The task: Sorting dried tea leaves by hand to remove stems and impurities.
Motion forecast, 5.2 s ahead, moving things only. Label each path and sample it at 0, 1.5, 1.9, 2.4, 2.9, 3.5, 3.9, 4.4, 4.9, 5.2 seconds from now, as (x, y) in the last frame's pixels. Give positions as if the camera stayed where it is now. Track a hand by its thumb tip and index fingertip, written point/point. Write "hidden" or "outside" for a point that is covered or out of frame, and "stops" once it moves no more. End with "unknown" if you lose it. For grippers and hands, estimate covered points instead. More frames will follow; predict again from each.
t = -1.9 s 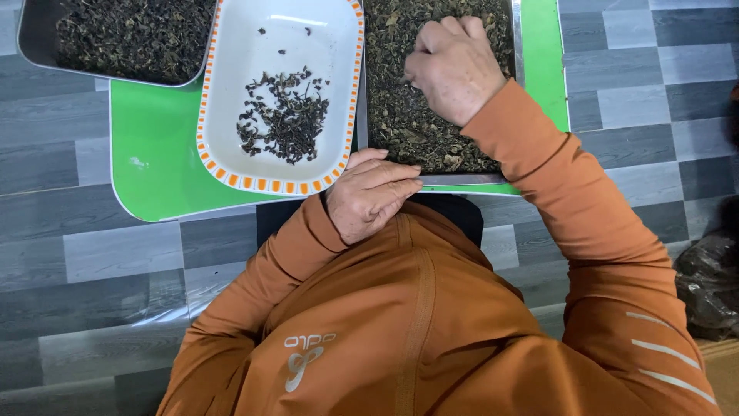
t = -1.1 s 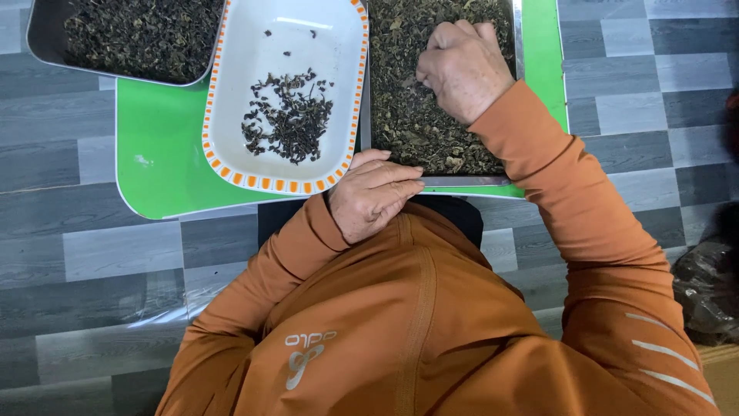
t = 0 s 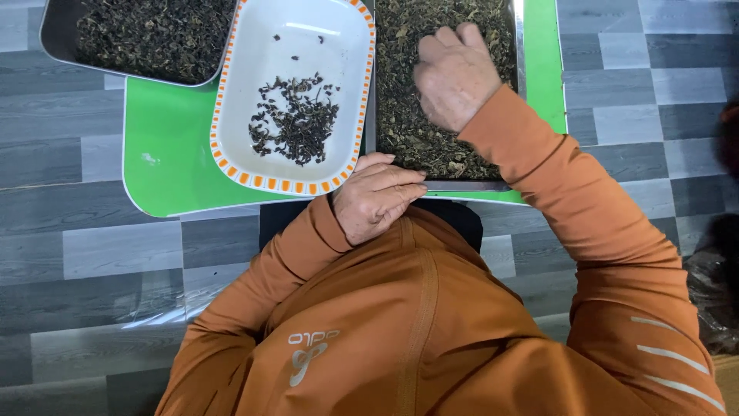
right hand: (429, 83)/(438, 87) (435, 94)/(415, 92) (414, 98)/(404, 96) (431, 76)/(424, 78) (416, 80)/(419, 76) (446, 61)/(438, 55) (453, 57)/(451, 55) (434, 87)/(430, 77) (445, 87)/(429, 82) (427, 95)/(412, 89)

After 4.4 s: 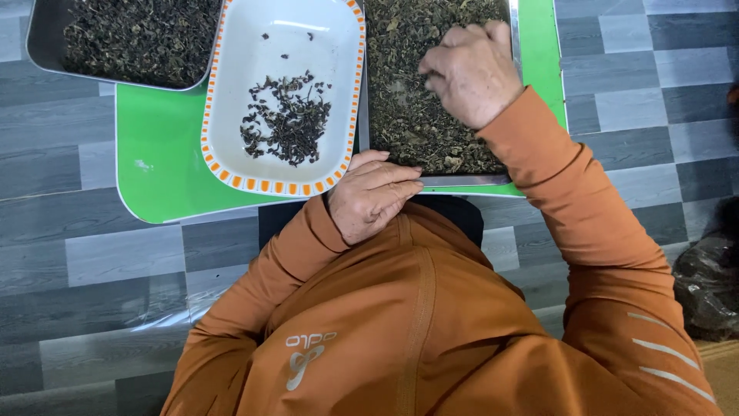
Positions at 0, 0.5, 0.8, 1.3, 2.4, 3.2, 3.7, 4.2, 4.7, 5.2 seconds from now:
right hand: (427, 79)/(423, 70) (439, 79)/(423, 74) (421, 89)/(405, 82) (429, 61)/(429, 61) (402, 83)/(404, 87) (444, 111)/(416, 112) (483, 75)/(446, 61) (479, 69)/(451, 63) (457, 105)/(419, 96) (430, 83)/(433, 79)

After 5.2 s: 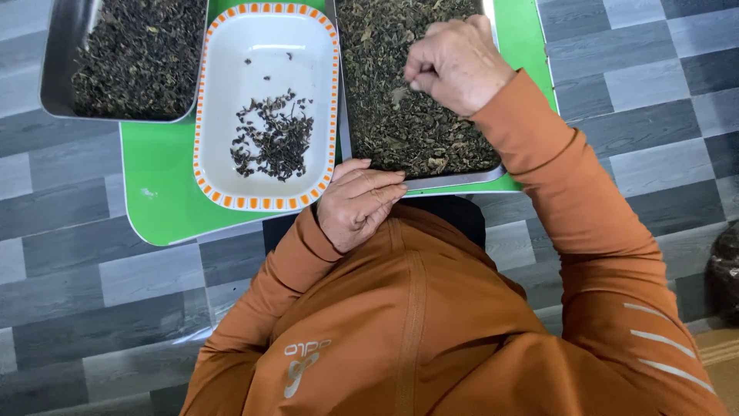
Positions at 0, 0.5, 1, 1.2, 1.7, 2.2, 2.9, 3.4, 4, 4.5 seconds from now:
small dark tea fragment: hidden hidden hidden hidden hidden (399, 98) (419, 52) (389, 60) (279, 96) hidden
right hand: (411, 86)/(413, 82) (425, 92)/(417, 84) (407, 83)/(411, 86) (406, 85)/(410, 85) (401, 86)/(409, 78) (397, 79)/(410, 82) (433, 47)/(429, 59) (388, 56)/(386, 57) (277, 79)/(279, 93) (282, 99)/(273, 100)

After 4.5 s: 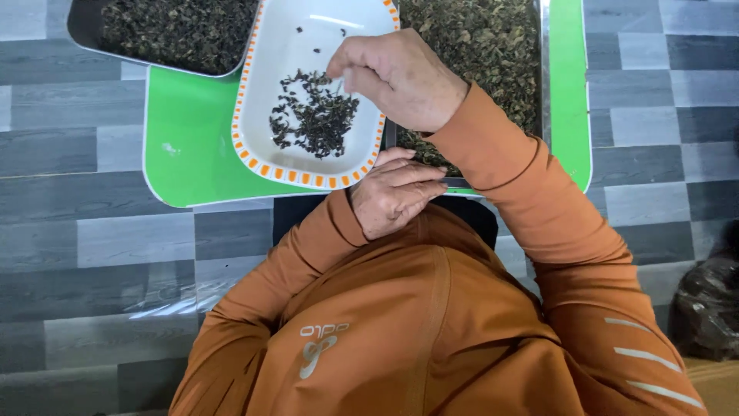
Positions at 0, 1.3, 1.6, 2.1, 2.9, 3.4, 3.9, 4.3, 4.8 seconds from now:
right hand: (344, 75)/(332, 75) (481, 93)/(466, 94) (493, 90)/(482, 98) (477, 102)/(476, 87) (489, 84)/(496, 86) (486, 75)/(479, 67) (452, 100)/(458, 89) (482, 59)/(482, 65) (460, 97)/(438, 87)

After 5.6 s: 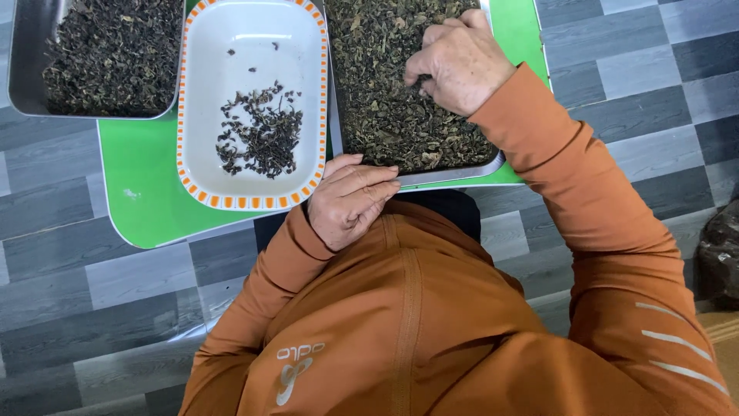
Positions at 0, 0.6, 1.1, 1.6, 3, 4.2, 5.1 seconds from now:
small dark tea fragment: hidden (413, 54) (419, 35) (426, 29) hidden hidden hidden
right hand: (425, 93)/(409, 83) (412, 55)/(417, 52) (422, 38)/(418, 37) (426, 32)/(428, 34) (413, 54)/(402, 65) (420, 56)/(410, 66) (402, 71)/(404, 66)

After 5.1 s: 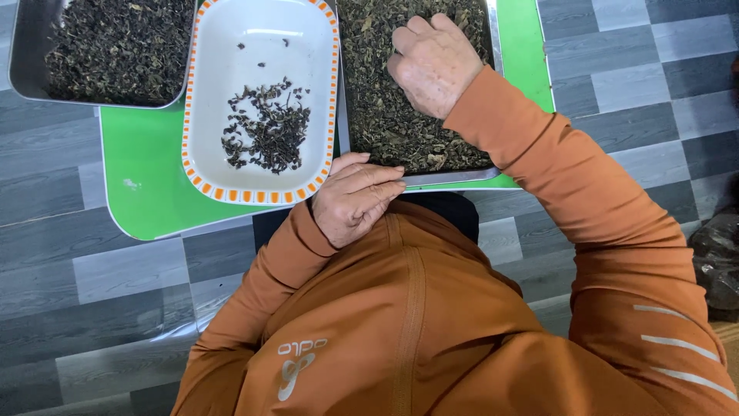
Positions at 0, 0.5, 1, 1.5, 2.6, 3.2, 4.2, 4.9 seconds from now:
right hand: (408, 74)/(410, 70) (419, 54)/(419, 56) (303, 71)/(308, 79) (415, 119)/(385, 107) (431, 88)/(392, 74) (441, 53)/(422, 57) (446, 53)/(427, 60) (428, 73)/(408, 66)

